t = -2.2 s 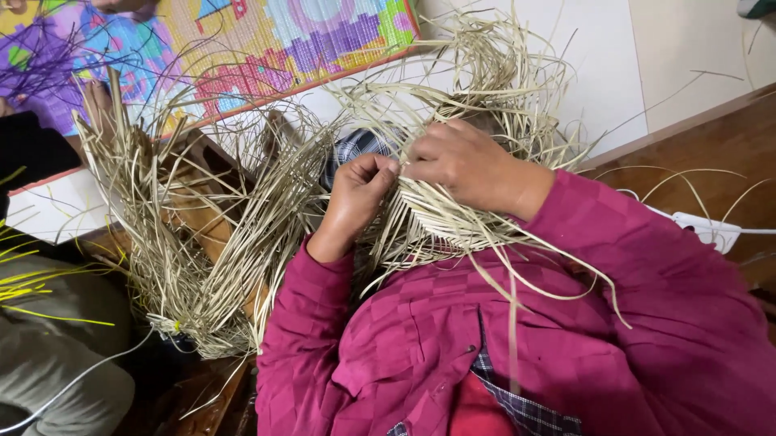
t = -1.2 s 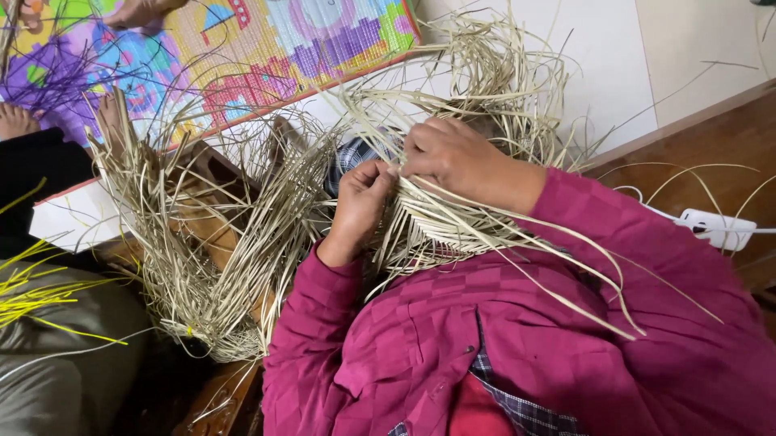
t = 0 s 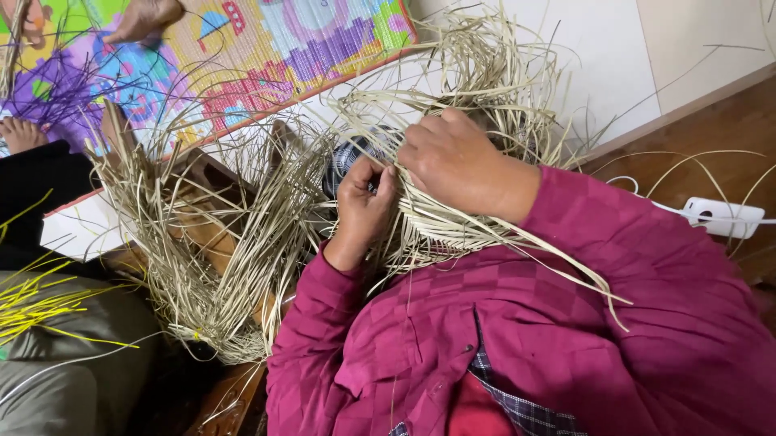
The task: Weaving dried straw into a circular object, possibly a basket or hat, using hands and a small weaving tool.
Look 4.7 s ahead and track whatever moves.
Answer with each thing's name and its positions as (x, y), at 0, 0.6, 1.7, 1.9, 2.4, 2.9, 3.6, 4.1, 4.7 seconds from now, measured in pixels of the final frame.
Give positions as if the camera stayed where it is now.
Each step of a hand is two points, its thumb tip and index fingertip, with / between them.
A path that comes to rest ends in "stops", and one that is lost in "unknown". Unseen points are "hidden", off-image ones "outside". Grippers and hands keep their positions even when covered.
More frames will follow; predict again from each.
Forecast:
woven straw piece around a brown mold: (451, 184) (453, 170) (449, 167) (448, 169) (451, 175) (453, 176) (458, 178) (453, 179) (460, 168)
small dark weaving tool: hidden hidden (478, 125) (475, 129) (458, 144) (463, 145) hidden hidden hidden
left hand: (391, 168)/(392, 178) (389, 159)/(386, 176) (389, 150)/(390, 160) (392, 147)/(395, 161) (405, 190)/(411, 209) (405, 189)/(411, 200) (389, 186)/(398, 201) (407, 187)/(412, 203) (458, 248)/(440, 200)
right hand: (409, 166)/(418, 163) (415, 215)/(421, 213) (469, 138)/(465, 143) (468, 132)/(463, 148) (466, 136)/(461, 147) (471, 147)/(471, 155) (424, 218)/(447, 175) (449, 225)/(443, 208) (482, 209)/(474, 192)

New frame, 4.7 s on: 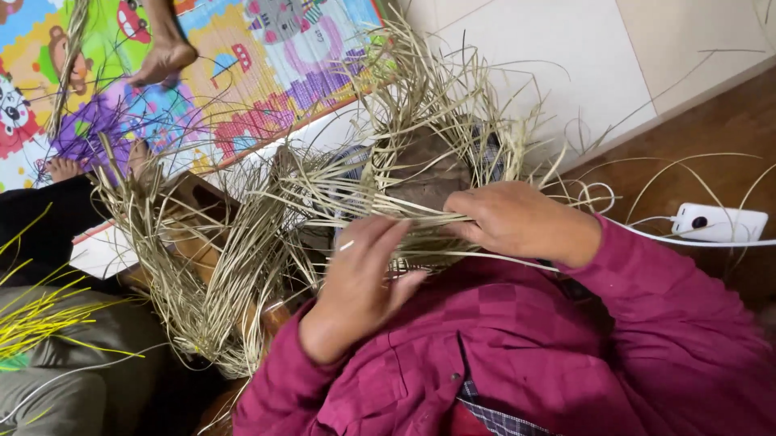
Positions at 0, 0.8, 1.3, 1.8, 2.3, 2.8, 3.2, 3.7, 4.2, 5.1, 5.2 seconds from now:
woven straw piece around a brown mold: (430, 188) (421, 165) (430, 166) (439, 168) (442, 159) (429, 164) (414, 179) (405, 188) (404, 187) (407, 195) (403, 196)
left hand: (420, 267)/(400, 222) (465, 244)/(455, 215) (461, 238)/(450, 190) (441, 218)/(437, 215) (429, 213)/(427, 216) (474, 274)/(484, 228) (355, 254)/(358, 249) (376, 226)/(377, 235) (374, 232)/(379, 238) (359, 240)/(368, 246) (354, 255)/(362, 262)
right hand: (452, 227)/(448, 210) (436, 186)/(438, 167) (465, 235)/(457, 214) (590, 150)/(592, 159) (643, 121)/(627, 122) (528, 160)/(519, 143) (437, 206)/(430, 183) (419, 219)/(440, 220) (429, 213)/(448, 216) (466, 164)/(464, 152) (468, 161)/(468, 151)

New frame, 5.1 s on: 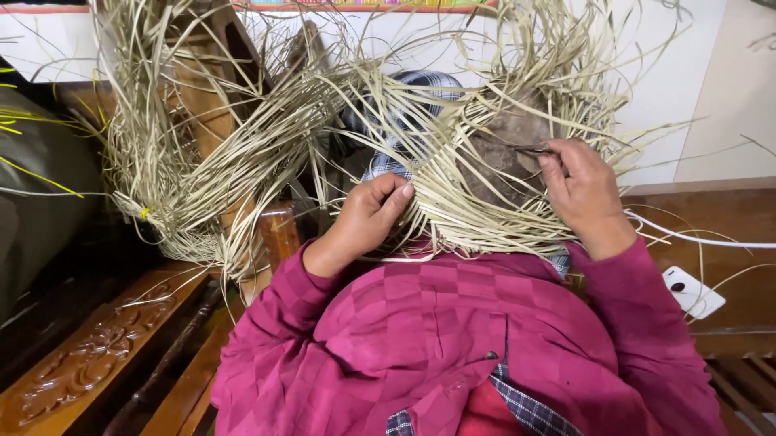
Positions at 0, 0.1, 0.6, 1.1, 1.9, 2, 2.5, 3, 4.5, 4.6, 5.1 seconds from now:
small dark weaving tool: (529, 150) (530, 148) (531, 143) (527, 139) (525, 147) (514, 153) (500, 163) hidden hidden hidden hidden
single long straw strip: hidden hidden hidden hidden (331, 202) (329, 206) (330, 208) (401, 200) (347, 257) (339, 254) (328, 250)
left hand: (407, 188)/(411, 199) (397, 203)/(397, 213) (213, 267)/(215, 261) (183, 256)/(182, 259) (225, 256)/(222, 252) (226, 254)/(222, 243) (179, 259)/(176, 255) (194, 272)/(192, 277) (310, 261)/(300, 255) (291, 260)/(280, 253) (306, 248)/(301, 227)
right hand: (542, 158)/(543, 144) (543, 156)/(546, 145) (552, 147)/(549, 134) (557, 135)/(550, 125) (545, 138)/(545, 128) (532, 145)/(533, 135) (503, 167)/(502, 161) (446, 196)/(447, 189) (391, 260)/(391, 257) (390, 257)/(392, 256) (382, 262)/(379, 261)

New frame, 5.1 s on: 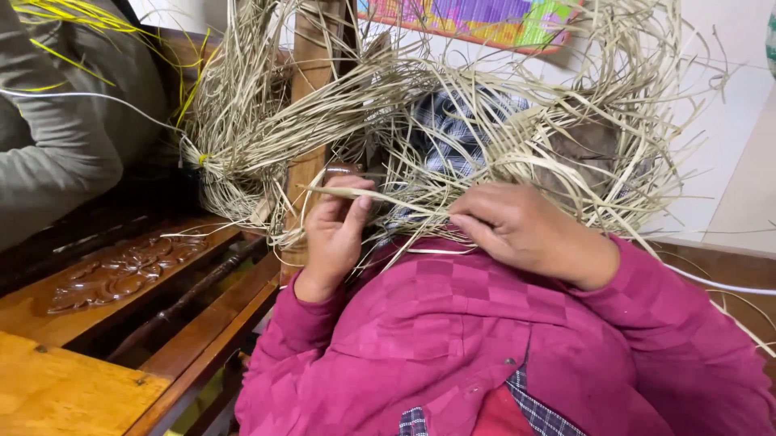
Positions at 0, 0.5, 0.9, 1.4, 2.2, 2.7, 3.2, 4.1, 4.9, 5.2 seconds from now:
single long straw strip: (400, 202) (404, 205) (406, 214) (435, 184) (571, 173) (466, 35) (531, 79) (621, 139) (329, 113) (476, 121)
left hand: (373, 200)/(373, 180) (401, 206)/(411, 198) (363, 193)/(364, 194) (151, 186)/(128, 184) (532, 128)/(562, 134) outside outside (559, 198)/(556, 209) outside (543, 107)/(570, 77)
right hand: (459, 217)/(453, 219) (420, 209)/(413, 207) (460, 222)/(443, 229) unknown

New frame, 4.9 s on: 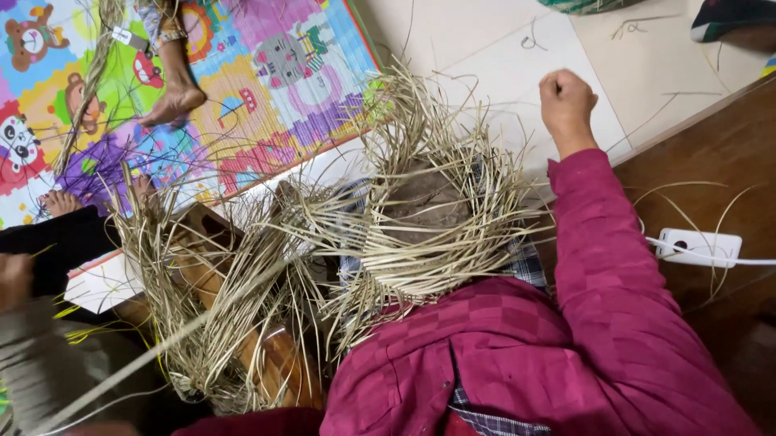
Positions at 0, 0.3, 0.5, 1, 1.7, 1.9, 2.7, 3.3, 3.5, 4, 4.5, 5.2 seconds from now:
single long straw strip: (230, 303) (312, 243) (373, 198) (382, 214) (339, 250) (345, 274) (407, 168) (384, 184) (403, 186) (378, 224) (362, 249) (379, 260)
left hand: (92, 263)/(89, 259) (328, 216)/(320, 196) (378, 205)/(367, 193) (379, 217)/(377, 215) (376, 286)/(366, 294) (330, 294)/(322, 299) (367, 178)/(371, 157) (375, 201)/(375, 204) (381, 240)/(381, 242) (370, 250)/(375, 252) (349, 251)/(350, 258) (375, 264)/(374, 259)
right hand: (547, 81)/(537, 84) (402, 162)/(408, 173) (388, 187)/(389, 194) (394, 202)/(393, 206) (507, 84)/(496, 86) (555, 80)/(543, 81) (439, 131)/(431, 131) (396, 158)/(399, 176) unknown

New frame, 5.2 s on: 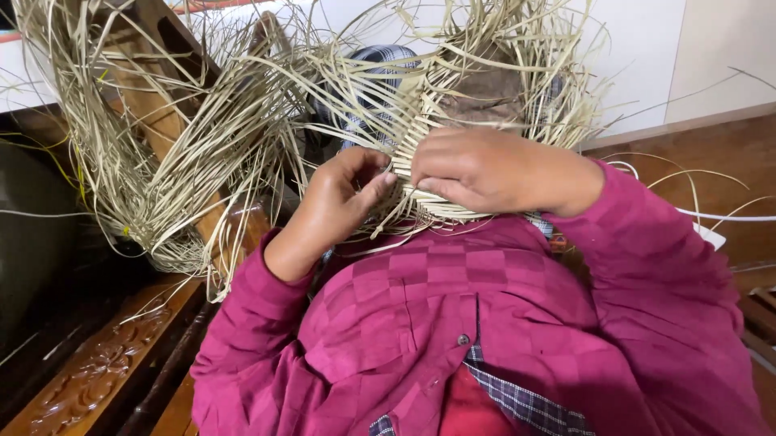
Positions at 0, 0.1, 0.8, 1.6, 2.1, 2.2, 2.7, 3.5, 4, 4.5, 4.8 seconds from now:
woven straw piece around a brown mold: (468, 127) (467, 127) (451, 135) (451, 135) (451, 135) (451, 135) (451, 135) (482, 105) (484, 70) (488, 90) (494, 102)
single long straw strip: (400, 176) (397, 175) (282, 221) (287, 247) (341, 191) (347, 190) (392, 136) (432, 97) hidden hidden hidden
left hand: (388, 177)/(386, 169) (385, 181)/(385, 181) (249, 241)/(258, 245) (280, 262)/(279, 263) (286, 259)/(283, 262) (292, 262)/(288, 259) (371, 169)/(355, 143) (396, 138)/(394, 139) (400, 137)/(396, 139) (388, 131)/(384, 135) (405, 134)/(399, 139)
right hand: (426, 179)/(420, 179) (423, 175)/(420, 175) (335, 220)/(347, 215) (318, 233)/(325, 232) (427, 98)/(444, 118) (428, 98)/(449, 119) (421, 109)/(436, 116) unknown

